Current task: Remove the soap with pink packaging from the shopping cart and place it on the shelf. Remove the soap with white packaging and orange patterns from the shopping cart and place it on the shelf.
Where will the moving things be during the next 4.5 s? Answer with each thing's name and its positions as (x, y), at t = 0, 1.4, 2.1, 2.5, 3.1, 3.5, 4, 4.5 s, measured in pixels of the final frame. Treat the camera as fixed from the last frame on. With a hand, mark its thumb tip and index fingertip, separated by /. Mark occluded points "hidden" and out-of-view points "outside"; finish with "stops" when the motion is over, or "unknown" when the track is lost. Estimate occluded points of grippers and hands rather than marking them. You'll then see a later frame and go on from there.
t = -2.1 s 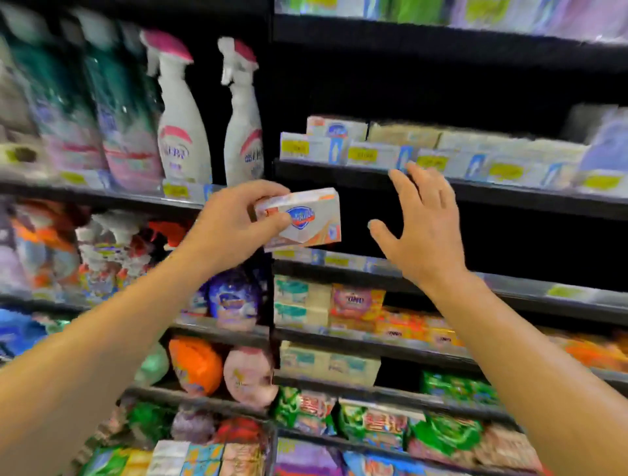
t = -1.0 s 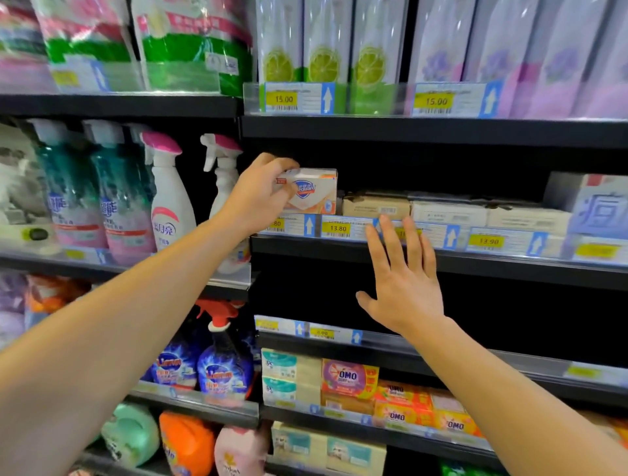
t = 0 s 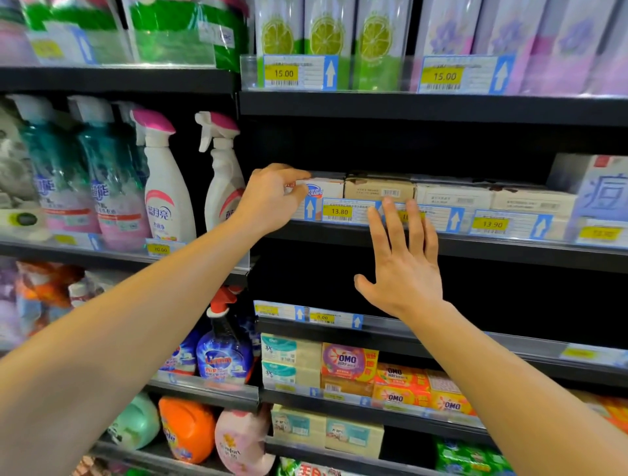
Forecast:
left hand: (302, 183)/(306, 169) outside outside outside outside outside outside outside
right hand: (359, 273)/(379, 208) outside outside outside outside outside outside outside

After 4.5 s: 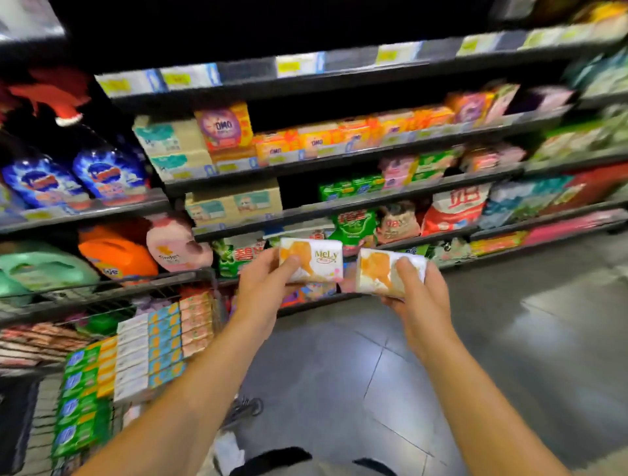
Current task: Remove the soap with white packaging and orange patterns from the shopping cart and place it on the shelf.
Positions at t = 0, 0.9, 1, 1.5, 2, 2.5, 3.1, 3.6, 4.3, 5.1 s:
white MeLy soap with orange pattern: (311, 260) (490, 98) (497, 81) (569, 2) (556, 17) (591, 12) (579, 14) (575, 9) outside outside
white MeLy soap with orange pattern: (391, 273) (570, 118) (573, 102) (608, 43) (616, 37) (618, 44) (619, 54) (622, 52) outside (566, 1)
left hand: (297, 258)/(304, 253) (477, 98)/(471, 94) (486, 81)/(479, 78) (554, 11)/outside (553, 10)/(530, 7) (598, 28)/(571, 17) (587, 34)/(559, 18) (589, 20)/(555, 16) (606, 45)/(612, 12) (554, 5)/outside
right hand: (400, 261)/(398, 261) (579, 107)/(575, 109) (582, 92)/(580, 93) (613, 35)/(609, 37) (609, 34)/(605, 34) (610, 42)/(607, 41) (612, 53)/(609, 53) (614, 52)/(613, 49) outside/(620, 21) (582, 67)/(591, 34)

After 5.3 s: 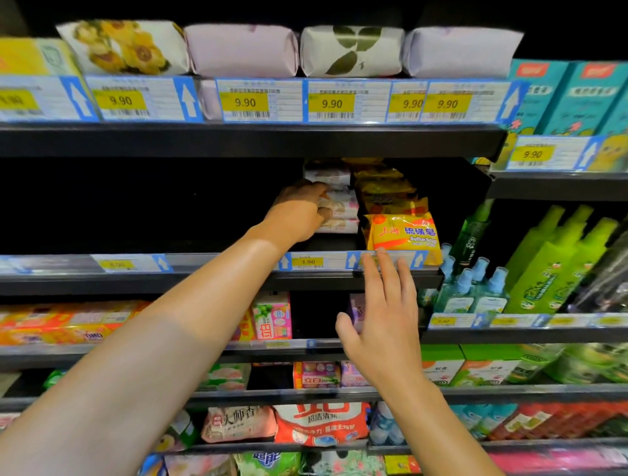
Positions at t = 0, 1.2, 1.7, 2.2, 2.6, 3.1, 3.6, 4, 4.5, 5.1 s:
left hand: (328, 206)/(324, 182) (322, 215)/(334, 180) (326, 230)/(335, 181) (322, 230)/(336, 182) (328, 215)/(329, 179) (337, 218)/(337, 180) (339, 222)/(337, 179) (304, 253)/(294, 206) (168, 396)/(157, 339) outside
right hand: (342, 311)/(369, 254) (342, 315)/(362, 258) (341, 315)/(361, 259) (339, 314)/(359, 257) (338, 314)/(359, 257) (340, 315)/(361, 258) (340, 315)/(360, 258) (320, 326)/(341, 269) (200, 411)/(217, 340) outside

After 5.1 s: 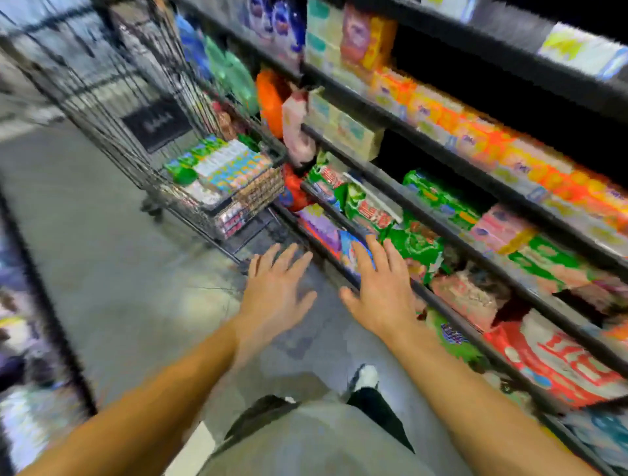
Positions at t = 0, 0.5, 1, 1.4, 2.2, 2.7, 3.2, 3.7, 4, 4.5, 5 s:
white MeLy soap with orange pattern: hidden hidden hidden hidden (149, 142) (152, 147) (148, 149) (148, 144) (144, 118) (109, 94) (112, 127)
white MeLy soap with orange pattern: hidden hidden hidden hidden (176, 182) (172, 174) (175, 180) (169, 182) (167, 140) (120, 113) (119, 155)
left hand: (314, 295)/(305, 263) (198, 220)/(190, 198) (148, 175)/(139, 155) (109, 147)/(115, 130) (146, 139)/(159, 142) (148, 141)/(158, 150) (146, 146)/(149, 146) (146, 142)/(148, 140) (140, 118)/(146, 114) (104, 94)/(115, 92) (109, 125)/(126, 119)
right hand: (341, 292)/(359, 247) (224, 217)/(229, 182) (171, 169)/(182, 153) (153, 155)/(166, 146) (175, 183)/(188, 180) (168, 174)/(177, 175) (169, 181)/(178, 183) (166, 179)/(174, 184) (173, 144)/(172, 144) (126, 113)/(133, 116) (125, 171)/(133, 152)

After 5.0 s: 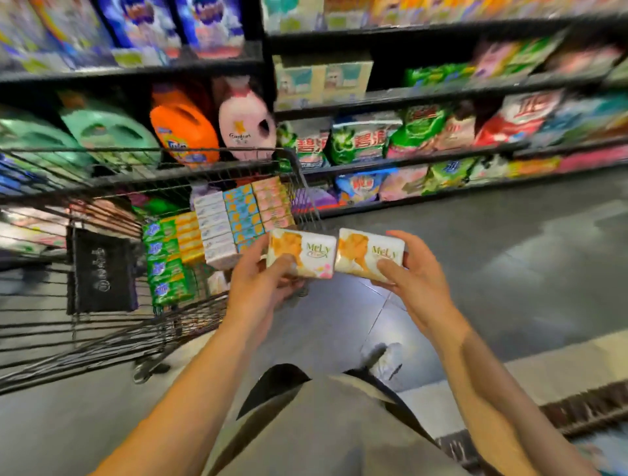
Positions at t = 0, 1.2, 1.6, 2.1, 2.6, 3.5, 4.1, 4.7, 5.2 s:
white MeLy soap with orange pattern: (301, 254) (597, 52) outside outside outside outside outside outside outside
white MeLy soap with orange pattern: (370, 256) outside outside outside outside outside stops
left hand: (292, 258)/(290, 236) (600, 50)/(603, 31) outside outside outside outside outside outside outside
right hand: (378, 265)/(382, 236) outside outside outside outside outside outside outside outside

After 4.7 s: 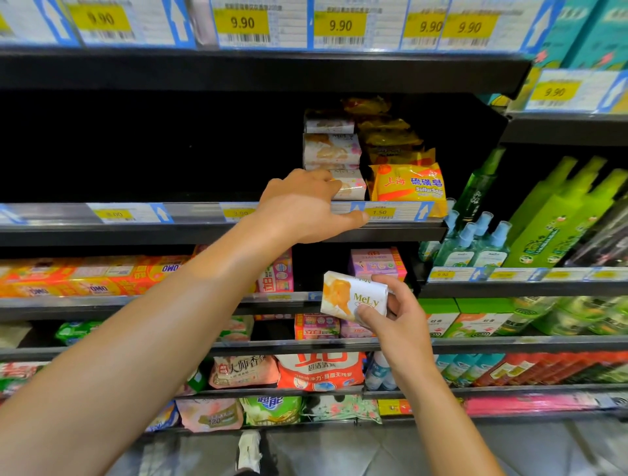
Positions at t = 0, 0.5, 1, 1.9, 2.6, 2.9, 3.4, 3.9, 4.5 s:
white MeLy soap with orange pattern: (354, 298) (355, 299) (358, 287) (349, 151) (342, 166) (336, 165) (316, 171) hidden hidden
left hand: (367, 212)/(338, 177) (367, 210)/(338, 173) (355, 266)/(353, 217) (347, 159)/(343, 127) (342, 173)/(340, 135) (323, 175)/(321, 139) (187, 361)/(179, 321) outside outside
right hand: (358, 308)/(370, 277) (359, 306)/(372, 277) (365, 290)/(376, 260) (349, 261)/(385, 214) (344, 269)/(378, 220) (331, 274)/(365, 224) (216, 377)/(233, 313) outside outside

